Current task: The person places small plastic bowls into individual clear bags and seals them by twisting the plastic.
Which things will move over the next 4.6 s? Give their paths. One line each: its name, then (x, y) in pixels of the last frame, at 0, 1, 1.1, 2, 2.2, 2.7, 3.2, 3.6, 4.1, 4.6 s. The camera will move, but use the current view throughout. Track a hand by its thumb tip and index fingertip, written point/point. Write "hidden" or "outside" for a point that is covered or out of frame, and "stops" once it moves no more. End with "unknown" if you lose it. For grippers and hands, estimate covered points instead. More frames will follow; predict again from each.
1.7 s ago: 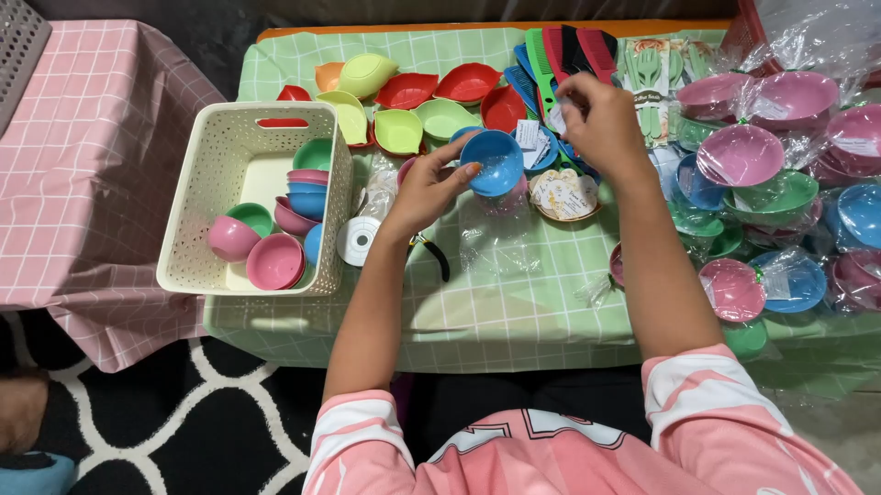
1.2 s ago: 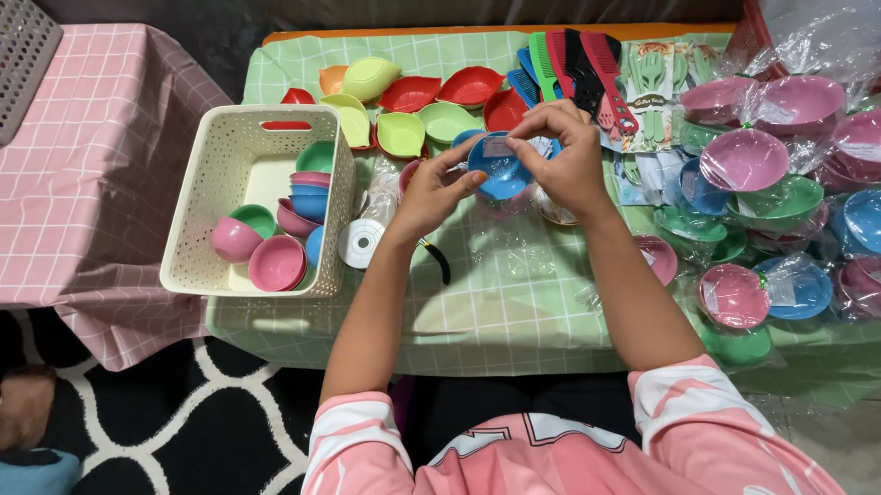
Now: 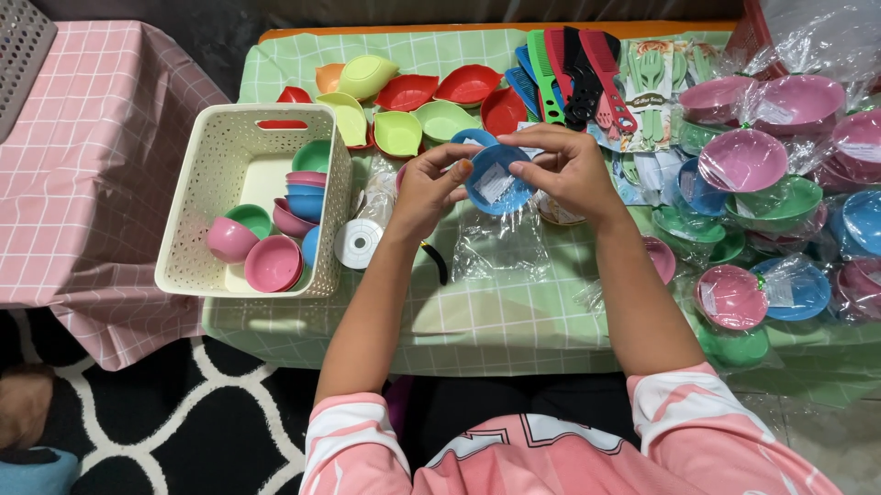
small blue plastic bowl: (498, 179) (510, 214) (489, 214) (464, 248) (475, 219) (477, 183) (489, 172) (499, 185) (513, 190) (517, 161)
clear plastic bag: (500, 231) (514, 236) (489, 231) (466, 233) (478, 203) (497, 165) (493, 159) (499, 170) (516, 178) (517, 150)
small white paper label: (494, 182) (511, 217) (493, 215) (461, 245) (472, 216) hidden hidden hidden (514, 197) hidden
left hand: (472, 161)/(477, 148) (472, 162)/(470, 166) (465, 153)/(460, 159) (475, 157)/(462, 159) (475, 157)/(455, 134) (510, 186)/(479, 144) (532, 199)/(482, 142) (472, 143)/(472, 140) (561, 115)/(528, 78) (537, 147)/(524, 131)
right hand: (510, 168)/(502, 136) (519, 144)/(518, 151) (512, 147)/(512, 155) (478, 215)/(498, 204) (488, 186)/(508, 179) (538, 139)/(553, 140) (505, 150)/(487, 140) (516, 158)/(495, 150) (530, 148)/(510, 146) (538, 127)/(515, 128)

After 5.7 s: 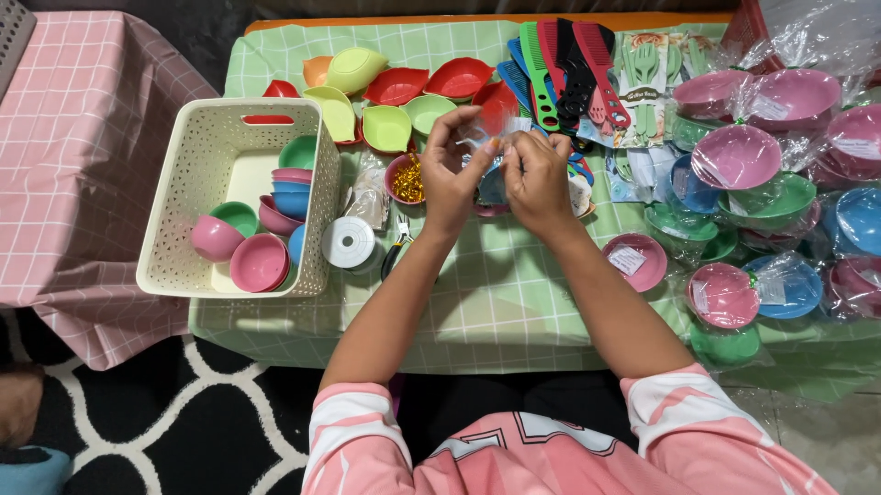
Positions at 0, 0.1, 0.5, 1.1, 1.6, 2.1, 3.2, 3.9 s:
small blue plastic bowl: (491, 183) (493, 180) (495, 174) hidden hidden (498, 180) (494, 168) (447, 151)
clear plastic bag: (491, 162) (495, 164) (498, 159) (500, 146) (494, 151) (504, 155) (505, 141) (444, 134)
left hand: (498, 138)/(478, 105) (501, 143)/(493, 127) (500, 139)/(499, 132) (503, 141)/(495, 131) (507, 150)/(487, 109) (510, 147)/(485, 96) (511, 157)/(524, 144) (445, 119)/(458, 119)
right hand: (511, 145)/(502, 155) (512, 140)/(506, 150) (500, 153)/(508, 156) (506, 156)/(509, 158) (487, 169)/(498, 171) (518, 145)/(514, 160) (502, 141)/(492, 126) (495, 190)/(492, 185)

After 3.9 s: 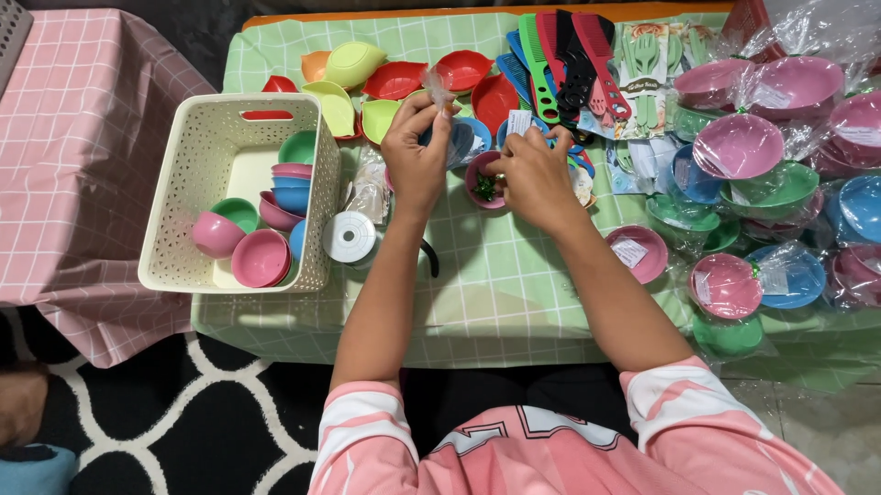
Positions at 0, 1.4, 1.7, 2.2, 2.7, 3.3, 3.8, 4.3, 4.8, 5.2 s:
small blue plastic bowl: (447, 143) (489, 175) (488, 167) (490, 164) (489, 174) (484, 181) (484, 181) (489, 167) (499, 171) (512, 168)
clear plastic bag: (445, 127) (491, 158) (490, 151) (490, 151) (497, 167) (490, 176) (491, 174) (496, 161) (503, 163) (515, 157)
green twist tie: (487, 184) (504, 135) (499, 135) (496, 141) (499, 168) (494, 159) (492, 160) (501, 139) (507, 139) (507, 126)
left hand: (446, 110)/(459, 110) (496, 139)/(502, 127) (495, 135)/(499, 123) (495, 143)/(481, 98) (504, 171)/(487, 100) (498, 163)/(487, 95) (490, 164)/(491, 127) (496, 144)/(484, 126) (506, 144)/(497, 136) (509, 154)/(523, 131)
right hand: (496, 183)/(493, 178) (513, 143)/(504, 140) (508, 146)/(499, 139) (520, 145)/(505, 148) (487, 185)/(484, 142) (484, 160)/(495, 156) (484, 166)/(495, 159) (498, 136)/(507, 128) (507, 128)/(518, 119) (511, 124)/(519, 115)

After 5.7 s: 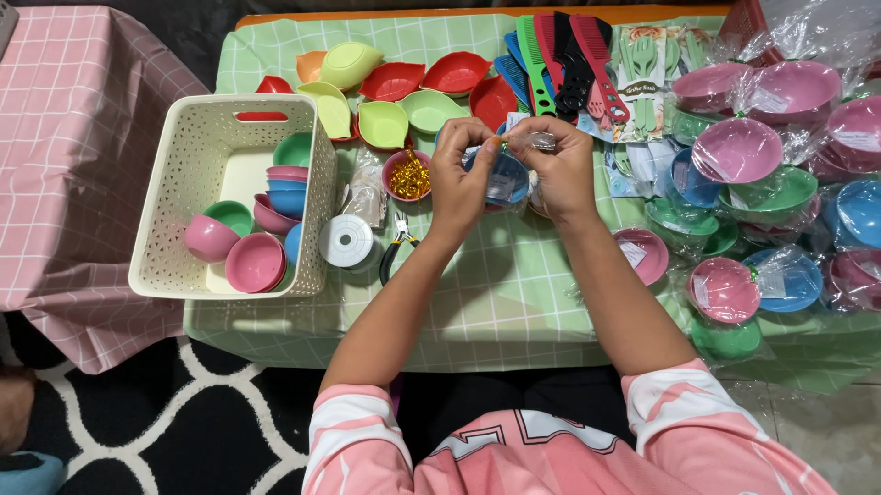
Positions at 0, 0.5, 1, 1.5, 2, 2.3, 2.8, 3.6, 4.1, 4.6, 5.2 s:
small blue plastic bowl: (500, 180) (500, 184) (500, 189) (500, 193) (508, 171) (510, 173) (503, 181) (505, 168) (493, 165) (532, 185) outside
clear plastic bag: (505, 170) (504, 175) (505, 179) (505, 184) (515, 161) (513, 163) (506, 169) (513, 156) (505, 157) (531, 171) outside
small white paper label: (500, 187) (498, 191) (496, 199) (494, 206) hidden hidden hidden hidden hidden (532, 195) (858, 291)
left hand: (495, 137)/(494, 142) (497, 143)/(495, 145) (498, 151)/(502, 146) (501, 149)/(494, 129) (514, 148)/(517, 129) (510, 151)/(512, 142) (517, 152)/(513, 145) (513, 158)/(508, 170) (507, 160)/(502, 171) (527, 158)/(522, 136) (515, 187)/(518, 160)
right hand: (498, 138)/(507, 132) (496, 152)/(508, 150) (498, 153)/(509, 143) (500, 151)/(507, 148) (514, 131)/(518, 136) (509, 134)/(513, 130) (511, 134)/(520, 138) (492, 155)/(498, 144) (486, 154)/(494, 145) (547, 178)/(560, 134) outside

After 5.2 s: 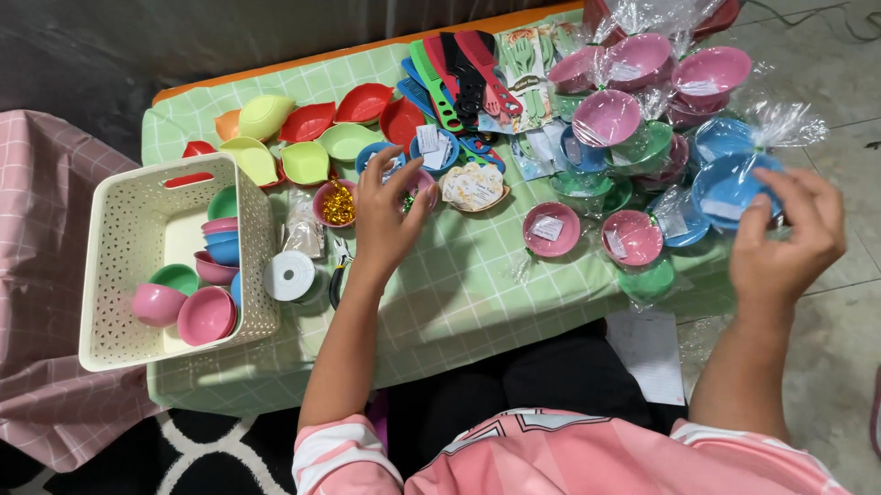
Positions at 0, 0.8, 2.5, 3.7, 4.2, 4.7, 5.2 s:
small blue plastic bowl: (736, 190) (650, 211) stops
clear plastic bag: (743, 176) (656, 205) (651, 210) stops
small white paper label: (721, 209) (634, 221) stops
clear plastic bag: hidden hidden hidden (422, 148) (415, 189) (401, 176) (403, 179)
left hand: (427, 188)/(423, 164) (424, 251)/(418, 235) (426, 258)/(426, 245) (380, 172)/(357, 168) (367, 175)/(345, 165) (377, 172)/(370, 173) (374, 169)/(374, 168)
right hand: (770, 201)/(760, 170) (645, 254)/(679, 193) unknown

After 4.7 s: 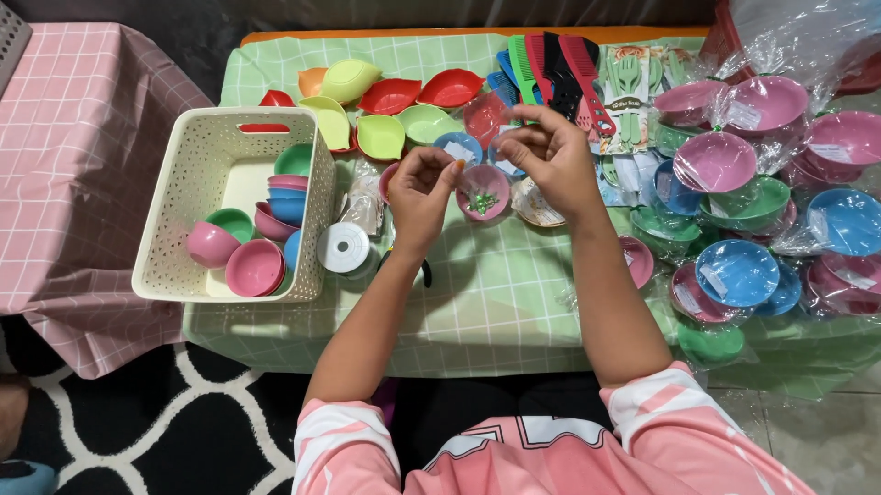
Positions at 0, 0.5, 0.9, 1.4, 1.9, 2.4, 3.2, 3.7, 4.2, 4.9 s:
clear plastic bag: (489, 172) (488, 176) (488, 184) (479, 153) (480, 141) (493, 207) (515, 205) (511, 209) (508, 225) (502, 208)
small pink plastic bowl: (271, 224) (271, 224) (271, 224) (271, 224) (271, 224) (271, 224) (270, 214) (252, 211) (455, 112) (473, 130)
left hand: (463, 161)/(455, 161) (461, 158)/(461, 157) (453, 160)/(431, 149) (470, 176)/(447, 119) (436, 158)/(440, 127) (465, 175)/(461, 171) (301, 232)/(268, 201) (262, 225)/(233, 185) (447, 149)/(453, 119) (483, 165)/(484, 152)
right hand: (505, 136)/(509, 111) (503, 134)/(514, 119) (506, 131)/(517, 121) (510, 142)/(523, 92) (514, 134)/(517, 130) (489, 177)/(484, 163) (522, 154)/(528, 176) (515, 145)/(508, 160) (500, 161)/(504, 168) (501, 142)/(504, 143)

